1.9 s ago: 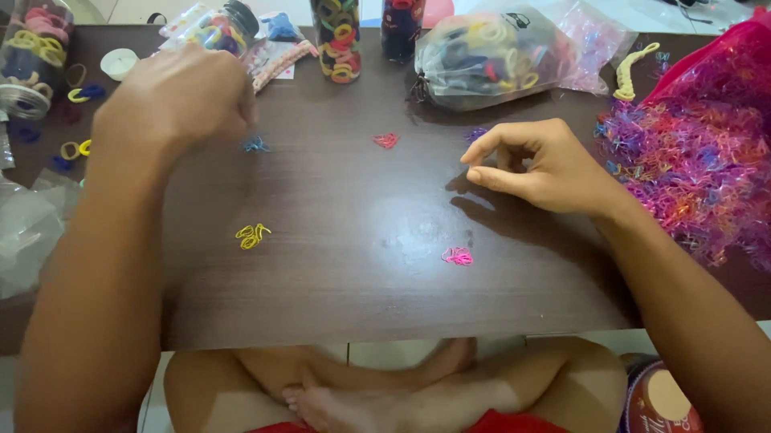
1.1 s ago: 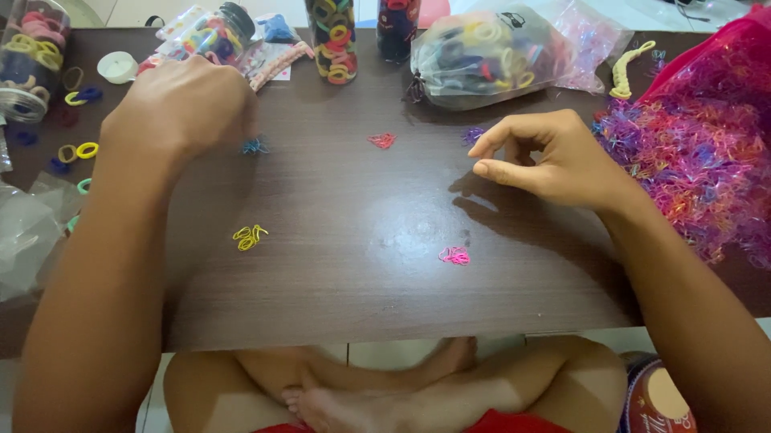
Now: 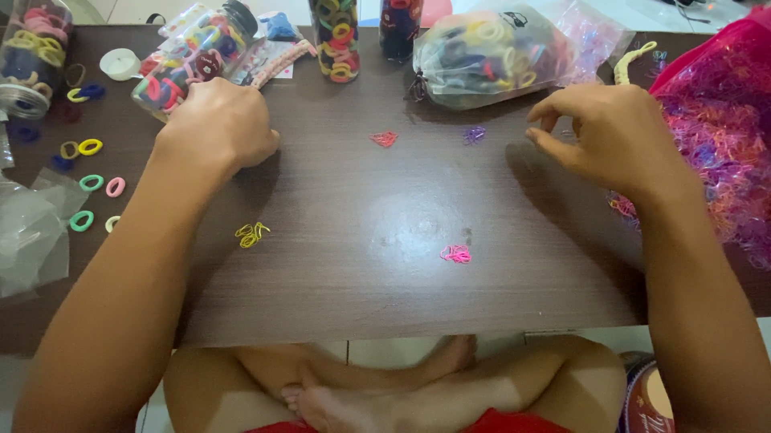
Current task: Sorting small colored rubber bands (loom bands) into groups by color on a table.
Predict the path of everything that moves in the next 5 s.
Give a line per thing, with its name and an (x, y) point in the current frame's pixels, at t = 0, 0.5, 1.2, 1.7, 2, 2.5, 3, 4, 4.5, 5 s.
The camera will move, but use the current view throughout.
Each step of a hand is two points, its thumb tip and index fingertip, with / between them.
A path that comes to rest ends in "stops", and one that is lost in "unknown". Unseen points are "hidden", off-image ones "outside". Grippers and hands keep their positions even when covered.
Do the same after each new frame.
small red rubber band: hidden hidden hidden hidden hidden hidden hidden (460, 167) (384, 137) (387, 136)
left hand: (261, 135)/(239, 124) (226, 118)/(234, 108) (225, 140)/(232, 119) (228, 123)/(212, 113) (292, 112)/(285, 94) (426, 209)/(409, 203) (425, 205)/(407, 202) (436, 190)/(454, 160) (369, 133)/(370, 131) (377, 132)/(370, 128)
right hand: (543, 133)/(537, 114) (541, 136)/(537, 120) (541, 143)/(535, 123) (546, 142)/(540, 123) (624, 111)/(616, 92) (633, 140)/(622, 129) (619, 154)/(607, 137) (476, 172)/(473, 153) (492, 155)/(492, 144) (544, 119)/(546, 104)

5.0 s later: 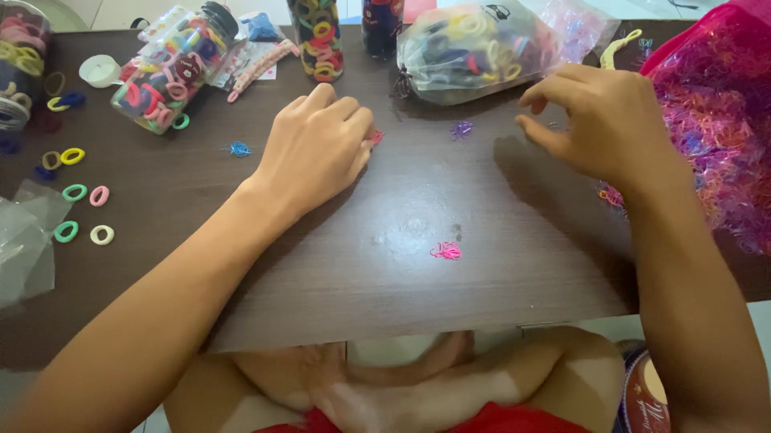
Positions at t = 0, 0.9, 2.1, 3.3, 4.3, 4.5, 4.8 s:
small purple rubber band: hidden hidden hidden hidden (450, 132) (459, 133) (472, 134)
left hand: (363, 134)/(356, 130) (360, 133)/(360, 123) (386, 150)/(398, 137) (386, 157)/(397, 155) (399, 147)/(416, 132) (476, 244)/(491, 238) (470, 412)/(467, 406)
right hand: (530, 114)/(532, 100) (565, 95)/(566, 80) (543, 126)/(545, 113) (481, 143)/(447, 121) (455, 131)/(457, 130) (468, 130)/(464, 112) (517, 104)/(510, 86)

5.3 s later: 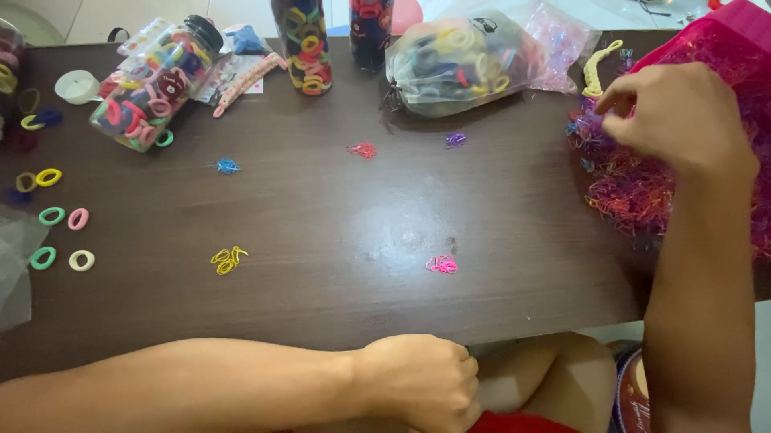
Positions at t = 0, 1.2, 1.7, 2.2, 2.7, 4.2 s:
small yellow rubber band: hidden hidden hidden hidden (452, 180) (215, 256)
left hand: (450, 412)/(445, 400) (453, 405)/(445, 396) (453, 405)/(448, 396) (457, 412)/(444, 404) (435, 193)/(432, 151) (192, 260)/(198, 247)
right hand: (626, 119)/(610, 104) (610, 119)/(591, 122) (597, 115)/(591, 111) (565, 117)/(565, 103) (464, 185)/(463, 175) (467, 167)/(463, 141)

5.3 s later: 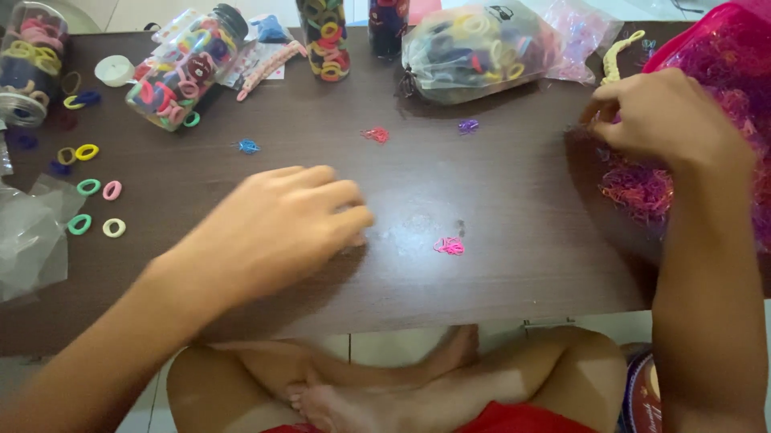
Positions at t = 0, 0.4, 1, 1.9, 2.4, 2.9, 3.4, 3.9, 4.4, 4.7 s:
left hand: (353, 239)/(354, 225) (447, 203)/(437, 196) (447, 203)/(440, 198) (446, 203)/(439, 198) stops
right hand: (610, 129)/(595, 112) (604, 133)/(589, 124) (654, 110)/(647, 99) (615, 142)/(603, 119) (617, 128)/(608, 111) (612, 125)/(603, 112) (603, 128)/(605, 113) (607, 131)/(607, 111) (588, 121)/(583, 107) (579, 116)/(578, 98)

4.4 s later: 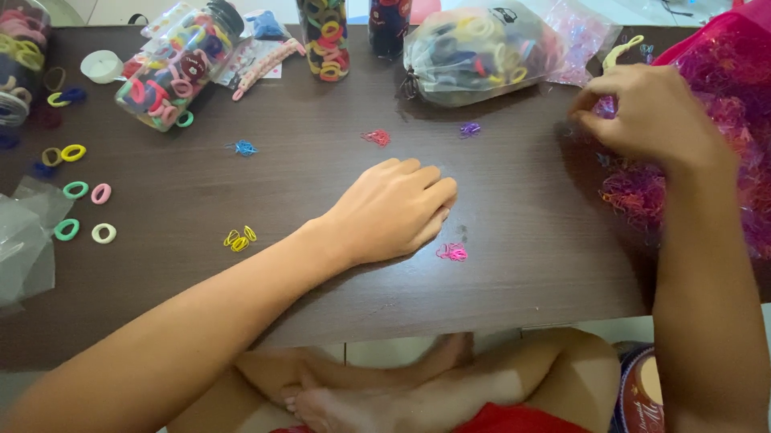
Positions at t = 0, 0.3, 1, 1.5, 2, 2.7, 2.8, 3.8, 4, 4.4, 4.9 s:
small pink rubber band: hidden hidden hidden hidden hidden hidden hidden (448, 224) (447, 229) (456, 246) (454, 244)
left hand: (444, 203)/(437, 199) (443, 202)/(437, 199) (443, 203)/(438, 199) (442, 203)/(437, 199) (444, 204)/(437, 198) (443, 203)/(437, 200) (442, 203)/(437, 200) (440, 225)/(442, 216) (438, 227)/(438, 223) (448, 244)/(445, 231) (447, 237)/(446, 231)
right hand: (585, 121)/(580, 107) (576, 116)/(575, 98) (602, 108)/(585, 95) (593, 113)/(576, 99) (569, 127)/(579, 113) (574, 124)/(580, 114) (573, 123)/(585, 114) (576, 93)/(567, 81) (617, 107)/(606, 95) (592, 134)/(587, 117) (581, 130)/(586, 112)

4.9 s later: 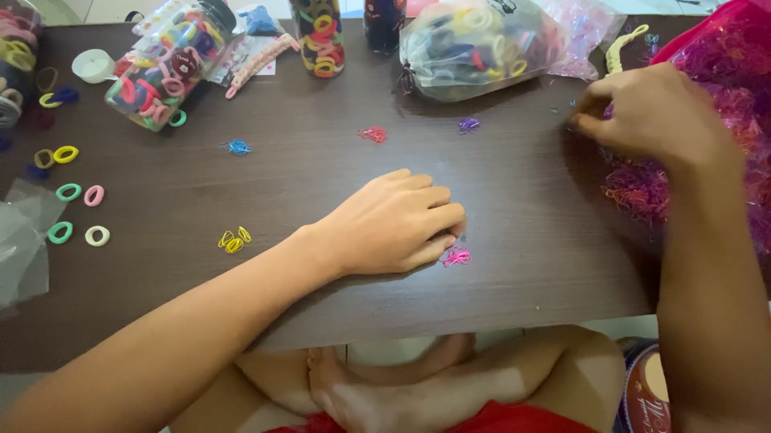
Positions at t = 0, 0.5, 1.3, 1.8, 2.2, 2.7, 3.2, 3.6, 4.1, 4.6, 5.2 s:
small blue rubber band: hidden (569, 113) (372, 137) (251, 151) hidden hidden hidden hidden hidden hidden hidden
small red rubber band: hidden hidden hidden hidden hidden hidden hidden (456, 169) (414, 150) (373, 132) hidden
left hand: (447, 236)/(446, 229) (450, 236)/(448, 226) (254, 115)/(246, 107) (220, 116)/(217, 117) (329, 117)/(320, 129) (449, 231)/(431, 236) (444, 227)/(432, 228) (444, 184)/(445, 157) (398, 129)/(394, 124) (364, 123)/(358, 121) (386, 132)/(388, 128)
right hand: (585, 124)/(590, 105) (586, 115)/(582, 101) (476, 160)/(472, 146) (493, 149)/(488, 144) (606, 99)/(603, 92) (609, 137)/(622, 124) (589, 128)/(611, 124) (455, 171)/(465, 160) (460, 154)/(455, 137) (472, 148)/(473, 129) (606, 62)/(615, 50)

